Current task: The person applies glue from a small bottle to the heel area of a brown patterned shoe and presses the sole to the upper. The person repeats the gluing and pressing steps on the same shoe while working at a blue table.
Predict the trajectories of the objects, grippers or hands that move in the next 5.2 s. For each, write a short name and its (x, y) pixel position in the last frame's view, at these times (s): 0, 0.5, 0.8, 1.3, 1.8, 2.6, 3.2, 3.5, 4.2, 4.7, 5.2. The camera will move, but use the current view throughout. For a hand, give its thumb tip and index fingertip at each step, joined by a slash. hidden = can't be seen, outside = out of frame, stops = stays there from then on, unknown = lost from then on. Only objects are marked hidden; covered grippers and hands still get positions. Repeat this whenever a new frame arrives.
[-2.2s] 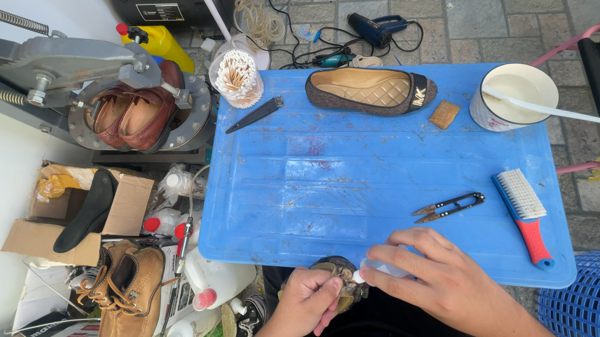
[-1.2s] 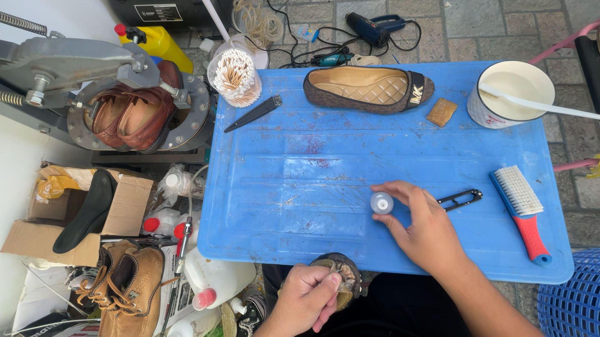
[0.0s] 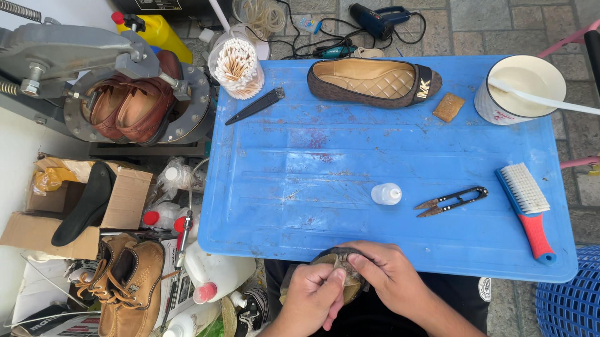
brown patterned flat shoe with loose sole: (343, 276) (337, 281) (330, 271) (332, 270) (327, 268) (323, 273) (329, 272) (331, 273) (338, 302) (350, 305) (355, 309)
left hand: (342, 271)/(337, 299) (357, 283)/(320, 323) (346, 275)/(332, 314) (333, 270)/(322, 299) (337, 273)/(333, 297) (334, 271)/(337, 311) (328, 266)/(325, 301) (341, 273)/(322, 246) (340, 283)/(336, 263) (348, 288)/(342, 269) (348, 290)/(349, 275)
right hand: (353, 258)/(338, 251) (344, 283)/(326, 250) (343, 267)/(326, 250) (337, 256)/(326, 242) (338, 251)/(326, 244) (341, 265)/(324, 251) (333, 251)/(320, 248) (336, 240)/(322, 236) (341, 255)/(324, 253) (340, 258)/(330, 259) (340, 262)/(334, 265)

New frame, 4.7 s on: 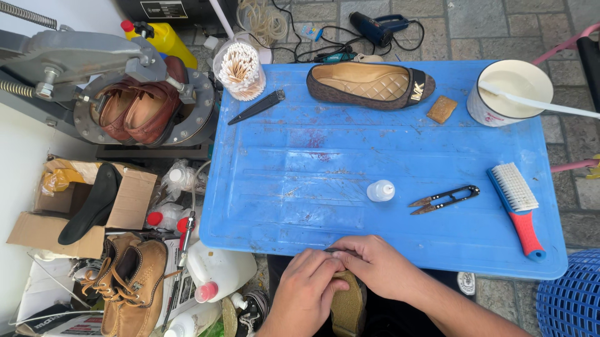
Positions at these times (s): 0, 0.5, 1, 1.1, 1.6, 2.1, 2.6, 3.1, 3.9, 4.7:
brown patterned flat shoe with loose sole: (347, 301) (352, 306) (333, 291) (323, 265) (301, 192) (317, 172) (302, 168) (313, 161) stops
left hand: (345, 285)/(339, 266) (345, 287)/(346, 272) (344, 279)/(324, 245) (348, 284)/(308, 225) (301, 227)/(324, 163) (325, 195)/(354, 163) (332, 183)/(315, 182) (349, 173)/(351, 168) (352, 179)/(354, 173) (356, 181)/(359, 175)
right hand: (338, 256)/(329, 258) (338, 260)/(332, 264) (337, 244)/(335, 253) (340, 230)/(336, 238) (404, 219)/(399, 204) (379, 183)/(364, 162) (371, 169)/(360, 164) (369, 175)/(350, 159) (359, 172)/(350, 164) (354, 163)/(351, 166)

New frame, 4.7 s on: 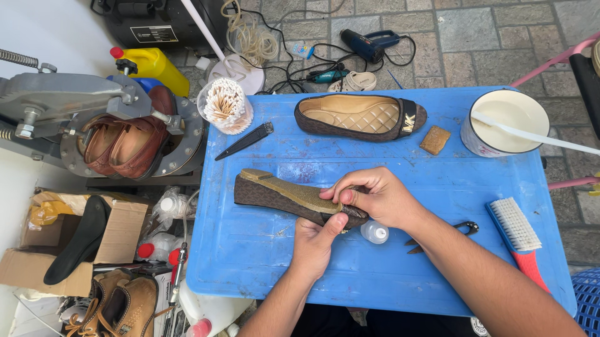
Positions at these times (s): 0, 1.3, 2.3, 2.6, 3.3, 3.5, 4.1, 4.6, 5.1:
small clear glue bottle: (374, 232) (374, 232) (379, 224) (382, 225) (367, 243) (359, 245) (361, 228) (356, 216) (356, 220)
brown patterned flat shoe with loose sole: (295, 198) (284, 200) (275, 216) (267, 214) stops
left hand: (342, 218)/(344, 210) (349, 203)/(335, 178) (358, 238)/(319, 225) (336, 222)/(318, 229) (321, 205)/(304, 218) (322, 206)/(309, 216) (323, 206)/(313, 218) (319, 203)/(309, 215) (318, 204)/(311, 216)
right hand: (339, 198)/(336, 201) (370, 192)/(368, 176) (372, 241)/(373, 214) (372, 243)/(371, 213) (354, 259)/(358, 229) (346, 260)/(350, 228) (347, 241)/(353, 212) (344, 229)/(350, 201) (343, 233)/(346, 206)

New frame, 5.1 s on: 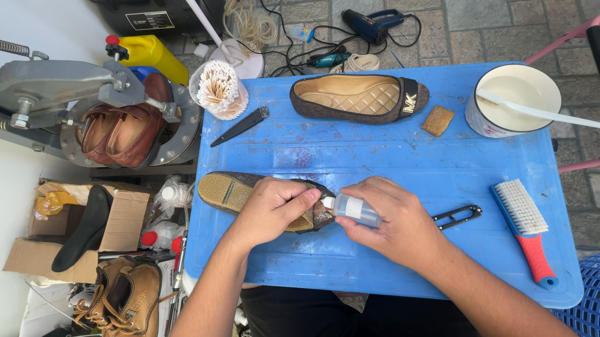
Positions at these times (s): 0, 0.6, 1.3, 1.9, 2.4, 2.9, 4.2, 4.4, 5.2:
small clear glue bottle: (354, 209) (359, 213) (361, 218) (359, 228) (360, 228) (372, 204) (392, 180) (392, 179) (386, 181)
brown patterned flat shoe with loose sole: (265, 200) (266, 201) (268, 202) (270, 202) (270, 202) (271, 201) (264, 219) (269, 215) (238, 231)
left hand: (317, 193)/(310, 204) (318, 195)/(311, 206) (319, 195)/(307, 209) (319, 192)/(306, 209) (319, 192)/(308, 209) (321, 196)/(307, 210) (342, 235)/(299, 209) (339, 241)/(314, 218) (306, 284)/(281, 283)
right hand: (342, 222)/(345, 194) (345, 225)/(348, 198) (348, 232)/(349, 205) (347, 239)/(348, 212) (347, 240)/(350, 213) (359, 220)/(360, 190) (387, 196)/(400, 159) (387, 196)/(406, 154) (291, 275)/(271, 252)

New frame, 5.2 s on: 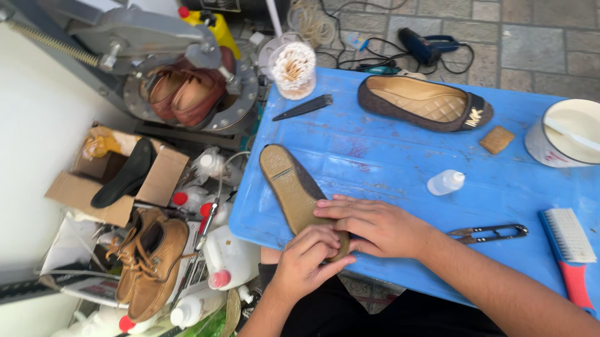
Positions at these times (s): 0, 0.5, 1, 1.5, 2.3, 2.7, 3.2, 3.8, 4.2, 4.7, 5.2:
brown patterned flat shoe with loose sole: (300, 198) (302, 196) (302, 198) (303, 196) (299, 194) (300, 193) (311, 190) (314, 188) (315, 186) (324, 184) (334, 178)
left hand: (354, 262)/(330, 256) (330, 254)/(318, 226) (326, 240)/(317, 232) (322, 232)/(313, 226) (339, 230)/(327, 219) (343, 234)/(322, 244) (349, 230)/(335, 237) (348, 222)/(333, 238) (345, 218)/(335, 235) (395, 229)/(341, 224) (379, 214)/(356, 223)
right hand: (344, 250)/(330, 223) (338, 239)/(323, 225) (332, 230)/(322, 224) (326, 220)/(326, 220) (340, 239)/(341, 208) (343, 235)/(342, 206) (355, 219)/(349, 206) (364, 205)/(353, 198) (362, 209)/(354, 194) (361, 224)/(362, 196) (373, 211)/(374, 187)

